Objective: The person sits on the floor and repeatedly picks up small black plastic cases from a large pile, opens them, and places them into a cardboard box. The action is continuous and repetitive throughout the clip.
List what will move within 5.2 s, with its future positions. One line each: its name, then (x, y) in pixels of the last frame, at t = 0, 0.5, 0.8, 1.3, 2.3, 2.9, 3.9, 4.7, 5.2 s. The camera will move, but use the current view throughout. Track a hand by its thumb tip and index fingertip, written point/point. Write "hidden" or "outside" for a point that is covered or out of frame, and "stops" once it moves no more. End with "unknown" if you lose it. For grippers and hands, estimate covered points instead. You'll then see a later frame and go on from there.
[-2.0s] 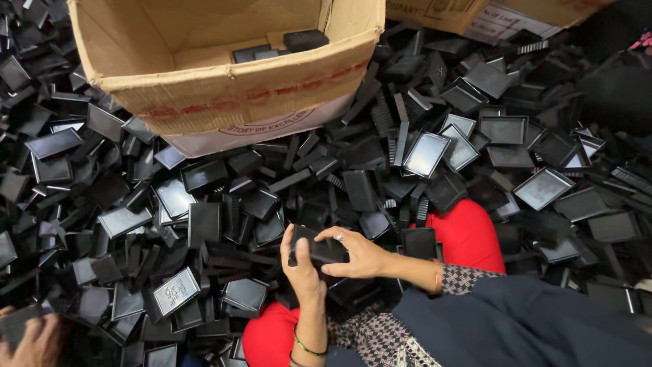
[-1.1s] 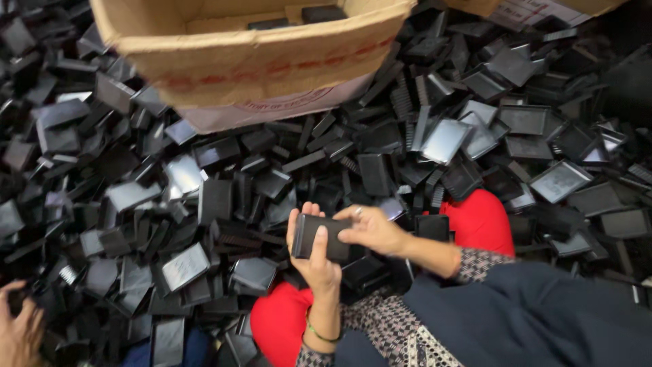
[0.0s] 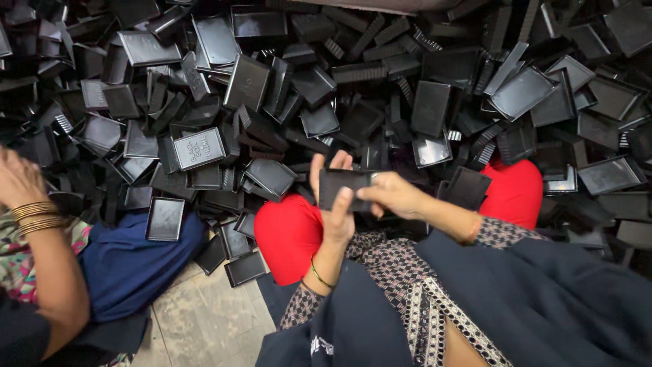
black plastic case half: (344, 190) (316, 209) (349, 143) (337, 156) hidden hidden hidden hidden hidden
black plastic case half: hidden (335, 113) (354, 135) (348, 158) hidden hidden hidden hidden hidden
black plastic case half: hidden hidden hidden hidden hidden (359, 122) (330, 183) (335, 184) (355, 164)
black plastic case half: hidden hidden hidden hidden hidden hidden hidden (407, 140) (362, 166)
left hand: (347, 190)/(319, 158) (294, 174)/(299, 174) (346, 150)/(344, 141) (304, 139)/(324, 125) (268, 159)/(262, 153) (328, 161)/(313, 151) (313, 159)/(313, 153) (297, 160)/(325, 151) (335, 155)/(338, 134)
right hand: (362, 187)/(367, 191) (347, 119)/(347, 110) (369, 163)/(385, 118) (349, 182)/(348, 151) (355, 58)/(364, 55) (362, 130)/(362, 114) (411, 77)/(425, 47) (396, 166)/(402, 138) (356, 187)/(357, 155)

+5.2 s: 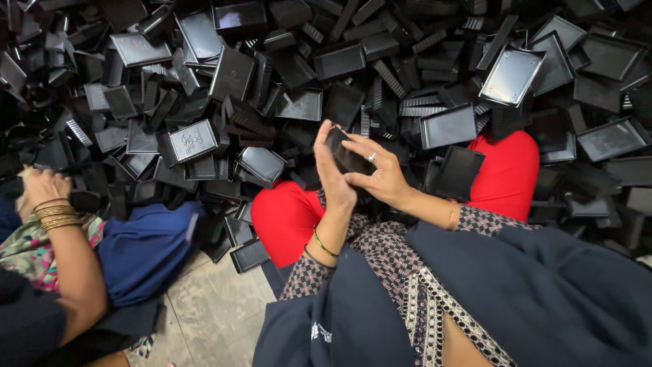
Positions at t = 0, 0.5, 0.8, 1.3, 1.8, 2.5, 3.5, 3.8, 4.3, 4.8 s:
black plastic case half: (344, 153) (351, 127) (377, 6) hidden hidden hidden hidden hidden hidden hidden
black plastic case half: (351, 155) (354, 129) (382, 6) hidden hidden hidden hidden hidden hidden hidden
black plastic case half: hidden hidden hidden hidden (312, 179) (339, 174) hidden hidden hidden hidden
black plastic case half: (262, 164) (262, 164) (262, 164) (262, 164) (262, 164) (262, 164) (262, 164) (262, 164) (275, 155) (317, 149)
black plastic case half: hidden hidden hidden hidden hidden hidden hidden hidden (301, 122) (329, 149)
left hand: (323, 146)/(327, 125) (368, 150)/(350, 139) (346, 151)/(321, 126) (310, 163)/(311, 157) (306, 169)/(296, 152) (307, 162)/(327, 148) (284, 157)/(266, 147) (258, 169)/(242, 176) (299, 160)/(268, 138) (280, 140)/(303, 121)
right hand: (347, 176)/(345, 144) (373, 138)/(367, 123) (397, 88)/(405, 51) (375, 117)/(390, 105) (382, 162)/(376, 144) (366, 188)/(366, 153) (361, 70)/(373, 41) (278, 145)/(287, 125) (312, 118)/(314, 114) (340, 168)/(327, 138)

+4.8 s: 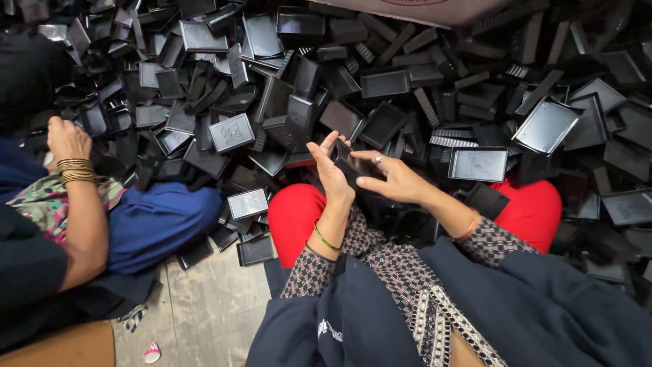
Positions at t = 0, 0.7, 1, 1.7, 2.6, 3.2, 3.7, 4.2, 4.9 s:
black plastic case half: (344, 163) (346, 160) (340, 150) hidden hidden hidden hidden hidden hidden
black plastic case half: (354, 165) (355, 163) (343, 152) hidden hidden hidden hidden hidden hidden
black plastic case half: hidden hidden hidden hidden (363, 155) (350, 149) (350, 154) hidden hidden
black plastic case half: hidden hidden hidden hidden (373, 140) (359, 149) (354, 152) hidden hidden
left hand: (309, 147)/(335, 134) (299, 146)/(333, 127) (356, 154)/(333, 123) (298, 157)/(283, 150) (355, 126)/(356, 116) (311, 134)/(340, 116) (357, 144)/(342, 117) (283, 158)/(287, 151) (255, 177)/(228, 165)
right hand: (363, 186)/(356, 155) (356, 187)/(359, 156) (368, 176)/(366, 148) (277, 59)/(262, 37) (380, 139)/(382, 112) (360, 172)/(364, 138) (370, 158)/(363, 144) (381, 20)/(388, 13) (256, 85)/(254, 63)

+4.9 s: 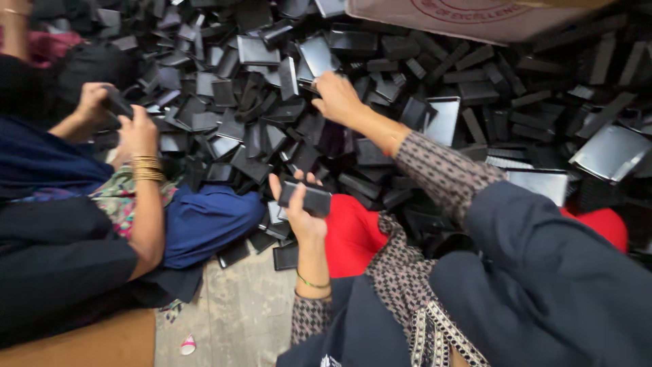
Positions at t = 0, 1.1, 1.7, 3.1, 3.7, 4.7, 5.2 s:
black plastic case half: (305, 198) (384, 191) (400, 164) hidden hidden hidden hidden
black plastic case half: hidden hidden hidden hidden (451, 162) (425, 167) (412, 176)
black plastic case half: hidden hidden hidden hidden (509, 129) (435, 172) (417, 177)
left hand: (301, 188)/(275, 175) (388, 172)/(383, 165) (394, 164)/(394, 158) (341, 182)/(335, 171) (463, 175)/(452, 134) (401, 158)/(418, 135) (424, 172)/(408, 137)
right hand: (306, 101)/(306, 80) (434, 149)/(445, 119) (406, 198)/(417, 153) unknown

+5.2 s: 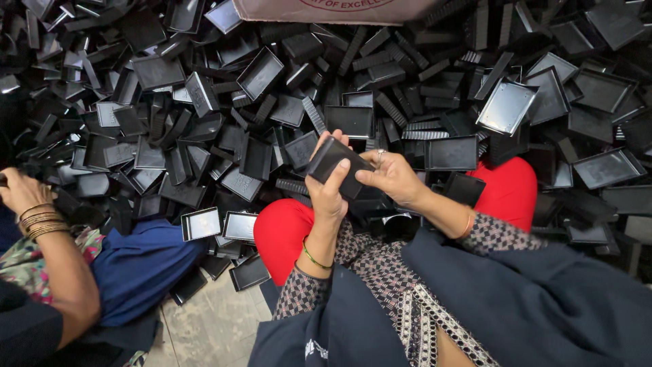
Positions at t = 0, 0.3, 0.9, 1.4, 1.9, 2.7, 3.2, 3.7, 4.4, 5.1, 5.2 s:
black plastic case half: hidden hidden (339, 156) (287, 224) (322, 244) (339, 220) (342, 225) hidden hidden hidden hidden
black plastic case half: hidden hidden hidden hidden (378, 138) (351, 223) (346, 225) hidden hidden hidden hidden
black plastic case half: hidden hidden hidden hidden hidden hidden hidden hidden (378, 218) (341, 289) (359, 309)
black plastic case half: hidden hidden hidden hidden hidden hidden hidden hidden (401, 171) (397, 295) (403, 283)
left hand: (346, 161)/(327, 131) (290, 157)/(290, 145) (318, 182)/(299, 161) (273, 209)/(259, 194) (309, 214)/(309, 204) (296, 211)/(321, 181) (350, 219)/(327, 186) (292, 226)/(294, 221) (376, 221)/(356, 204) (335, 280)/(340, 259) (351, 325)/(370, 285)

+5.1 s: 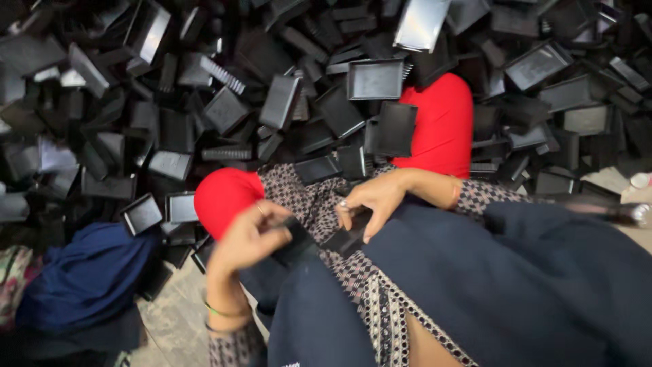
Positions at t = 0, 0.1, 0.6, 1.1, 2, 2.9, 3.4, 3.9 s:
black plastic case half: (293, 243) (309, 256) (287, 190) (298, 167) hidden hidden hidden hidden
black plastic case half: (348, 234) (353, 223) (314, 162) (308, 168) hidden hidden hidden hidden
black plastic case half: hidden hidden hidden hidden hidden (320, 185) (275, 191) (285, 169)
black plastic case half: hidden hidden hidden hidden hidden hidden (328, 151) (296, 171)
left hand: (284, 236)/(288, 214) (301, 273)/(318, 231) (242, 179)/(275, 156) (274, 162)/(277, 140) (246, 172)/(245, 164) (280, 178)/(295, 147) (230, 183)/(254, 156) (257, 172)/(265, 145)
right hand: (371, 239)/(349, 227) (373, 227)/(353, 210) (332, 180)/(326, 156) (313, 194)/(306, 165) unknown

